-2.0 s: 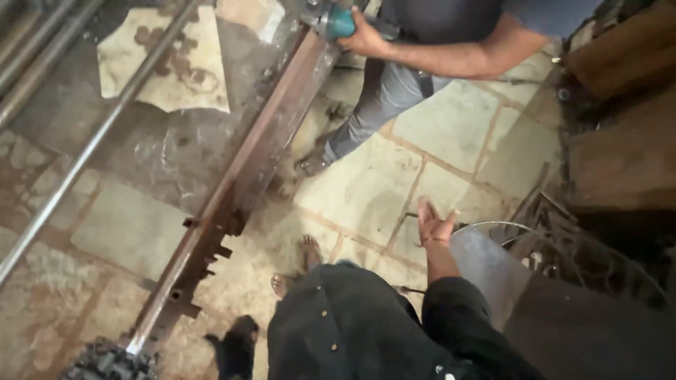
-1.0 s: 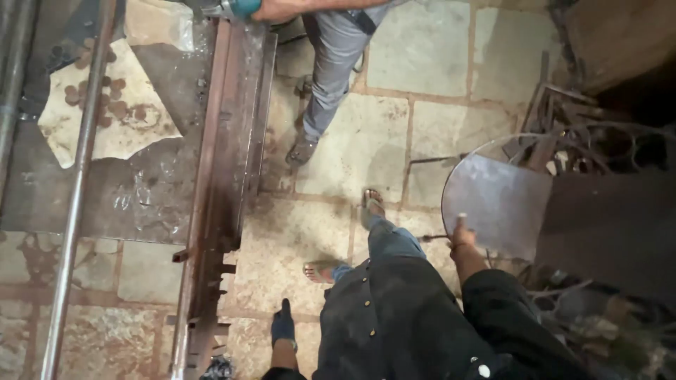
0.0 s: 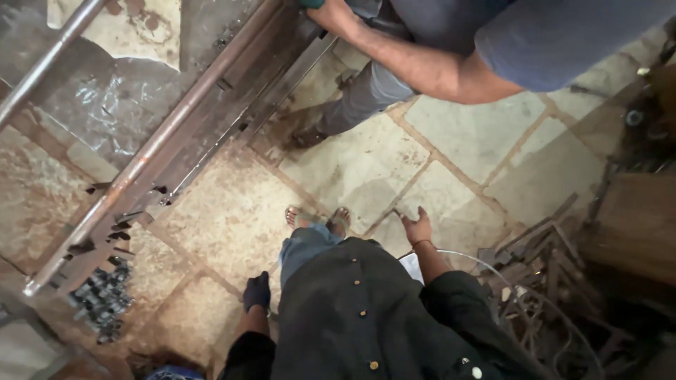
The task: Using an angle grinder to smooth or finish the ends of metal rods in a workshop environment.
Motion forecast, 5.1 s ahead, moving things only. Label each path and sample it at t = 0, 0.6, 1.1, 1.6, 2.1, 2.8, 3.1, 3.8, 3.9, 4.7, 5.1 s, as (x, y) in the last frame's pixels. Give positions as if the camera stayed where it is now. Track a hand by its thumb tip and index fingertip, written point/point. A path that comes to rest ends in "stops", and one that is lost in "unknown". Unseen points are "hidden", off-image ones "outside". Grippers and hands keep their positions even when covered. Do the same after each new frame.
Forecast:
left hand: (268, 268)/(264, 275) (260, 243)/(251, 246) (265, 256)/(262, 266) (278, 245)/(278, 254) stops
right hand: (403, 215)/(423, 207) (388, 224)/(408, 218) (384, 210)/(397, 205) (383, 186)/(393, 180) (379, 183)/(387, 180) stops

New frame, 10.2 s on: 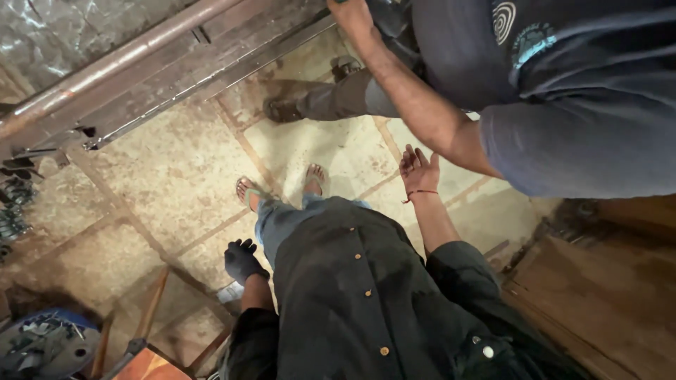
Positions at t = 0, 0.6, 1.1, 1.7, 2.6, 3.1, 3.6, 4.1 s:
left hand: (230, 244)/(239, 241) (237, 246)/(246, 238) (232, 246)/(247, 243) (234, 238)/(247, 237) (258, 218)/(254, 228) (250, 215)/(251, 222) (245, 210)/(247, 219) (241, 221)/(239, 230)
right hand: (435, 151)/(415, 148) (443, 142)/(427, 147) (450, 154)/(425, 158) (447, 159)/(425, 161) (389, 179)/(387, 182) (374, 189)/(375, 192) (369, 191)/(369, 195) (366, 202)/(369, 202)

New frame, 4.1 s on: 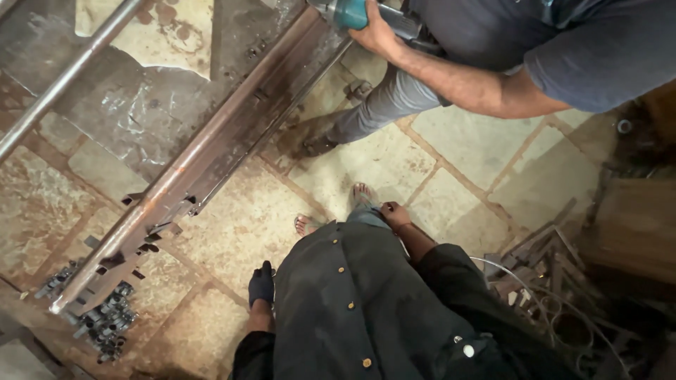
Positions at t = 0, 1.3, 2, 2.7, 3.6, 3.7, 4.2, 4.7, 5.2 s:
right hand: (380, 205)/(384, 205) (366, 198)/(370, 196) (370, 196)/(373, 194) (365, 195)/(370, 193) stops

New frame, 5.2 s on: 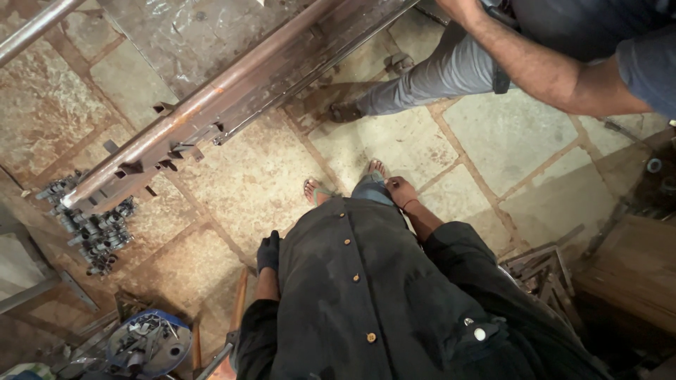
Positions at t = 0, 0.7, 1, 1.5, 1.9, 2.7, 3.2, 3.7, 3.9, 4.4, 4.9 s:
left hand: (276, 229)/(277, 237) (277, 230)/(277, 238) (277, 230)/(278, 237) (278, 228)/(279, 235) (279, 228)/(280, 236) (278, 229)/(278, 236) (278, 228)/(280, 234) (277, 225)/(280, 232) (278, 222)/(281, 228) (288, 221)/(290, 228) (298, 226)/(300, 233)
right hand: (385, 180)/(389, 180) (385, 180)/(389, 180) (385, 180)/(389, 179) (386, 180)/(390, 179) (387, 180)/(391, 180) (386, 181)/(390, 181) (386, 181)/(390, 180) (391, 180)/(395, 179) (392, 179)/(396, 179) (397, 177)/(400, 179) (403, 178)/(406, 179)

